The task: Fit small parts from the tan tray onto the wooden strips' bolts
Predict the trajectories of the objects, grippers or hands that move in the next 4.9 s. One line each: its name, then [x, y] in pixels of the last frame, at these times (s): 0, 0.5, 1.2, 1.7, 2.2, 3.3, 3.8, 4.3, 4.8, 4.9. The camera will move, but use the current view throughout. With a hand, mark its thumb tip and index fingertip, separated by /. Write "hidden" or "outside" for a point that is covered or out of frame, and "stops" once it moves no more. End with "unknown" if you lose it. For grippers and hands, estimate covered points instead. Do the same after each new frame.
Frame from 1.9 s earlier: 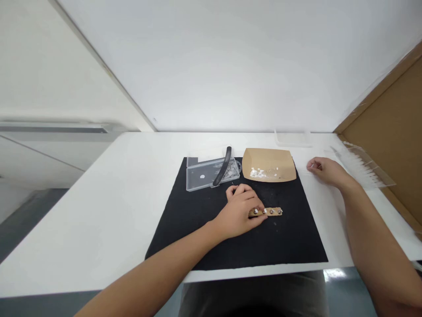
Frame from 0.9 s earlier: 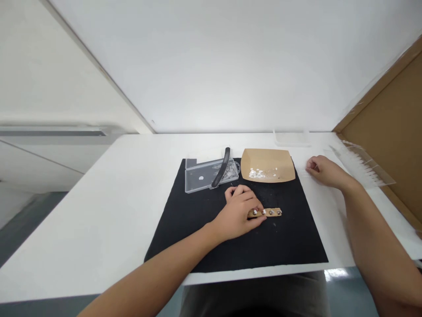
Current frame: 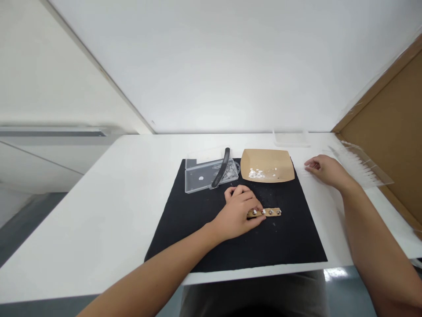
small white part: hidden hidden hidden hidden hidden [313, 164] [325, 157] hidden hidden hidden
left hand: [264, 217]/[261, 213] [264, 217]/[260, 213] [264, 217]/[260, 213] [263, 217]/[260, 213] [263, 217]/[260, 213] [263, 216]/[260, 213] [266, 214]/[264, 202] [261, 208]/[267, 203] [265, 216]/[270, 208] [265, 214]/[269, 208]
right hand: [306, 168]/[306, 167] [307, 170]/[307, 169] [305, 173]/[308, 174] [304, 172]/[308, 170] [304, 172]/[308, 173] [310, 161]/[314, 166] [327, 158]/[326, 165] [286, 200]/[286, 200] [272, 212]/[269, 215] [272, 211]/[268, 214]

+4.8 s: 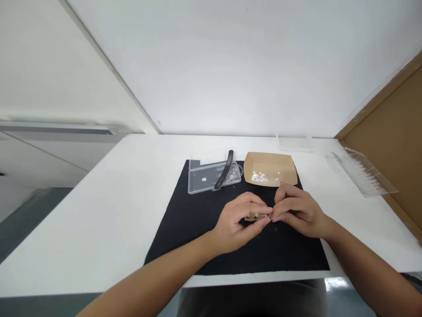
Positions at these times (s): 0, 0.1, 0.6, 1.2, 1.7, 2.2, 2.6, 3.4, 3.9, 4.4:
wooden strip with bolts: [262, 217] [262, 217] [262, 217] [262, 217] [262, 217] [262, 217] [262, 217] [272, 216] stops
small white part: hidden hidden [268, 209] [267, 208] [267, 207] [267, 207] [269, 206] [282, 213] stops
left hand: [267, 220]/[273, 212] [268, 218]/[272, 212] [265, 211]/[268, 209] [264, 208]/[264, 207] [264, 205]/[263, 204] [266, 208]/[266, 206] [264, 207]/[269, 205] [280, 219]/[278, 210] [282, 218]/[279, 214] [281, 218]/[279, 214]
right hand: [275, 217]/[272, 219] [275, 215]/[271, 218] [274, 211]/[268, 214] [272, 213]/[268, 212] [273, 211]/[273, 207] [272, 211]/[270, 208] [274, 208]/[274, 209] [281, 215]/[284, 216] [281, 216]/[284, 217] [282, 217]/[285, 220]

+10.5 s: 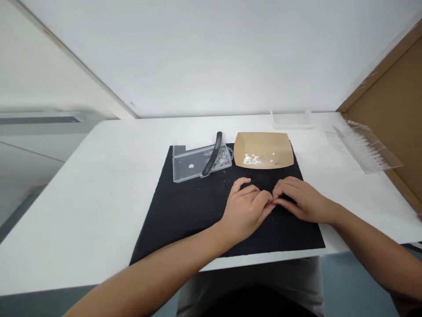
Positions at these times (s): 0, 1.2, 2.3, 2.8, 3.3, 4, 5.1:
left hand: [274, 199]/[268, 204] [275, 200]/[268, 203] [275, 201]/[269, 202] [273, 201]/[267, 199] [272, 202]/[267, 201] [269, 206]/[258, 200] [245, 207]/[241, 201]
right hand: [276, 201]/[276, 203] [276, 202]/[276, 204] [279, 203]/[276, 201] [276, 205]/[272, 202] [275, 204]/[273, 203] [275, 203]/[273, 204] [275, 205]/[271, 186]

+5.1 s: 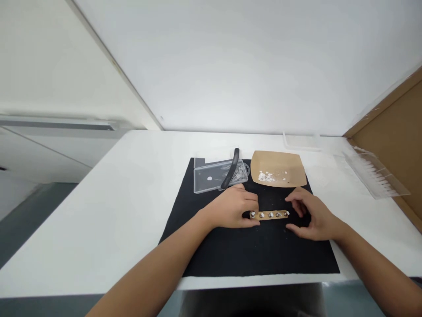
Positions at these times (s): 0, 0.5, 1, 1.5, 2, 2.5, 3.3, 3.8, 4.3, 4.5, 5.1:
metal bolt with white cap: [253, 214] [253, 214] [257, 215] [257, 218] [257, 217] [256, 216] [255, 211] [261, 205] [267, 213] [269, 211] [272, 214]
left hand: [260, 223]/[255, 217] [262, 227]/[255, 213] [256, 221]/[263, 222] [258, 220]/[263, 222] [260, 221]/[259, 221] [257, 221]/[259, 220] [252, 215]/[253, 216] [267, 209]/[265, 209] [273, 219]/[267, 219] [274, 219]/[268, 215] [273, 219]/[275, 215]
right hand: [289, 223]/[286, 204] [267, 218]/[261, 211] [269, 222]/[264, 214] [269, 223]/[265, 218] [269, 223]/[266, 218] [269, 223]/[266, 217] [268, 222]/[266, 215] [268, 224]/[269, 209] [269, 219]/[270, 217] [271, 219]/[272, 222] [275, 216]/[275, 220]

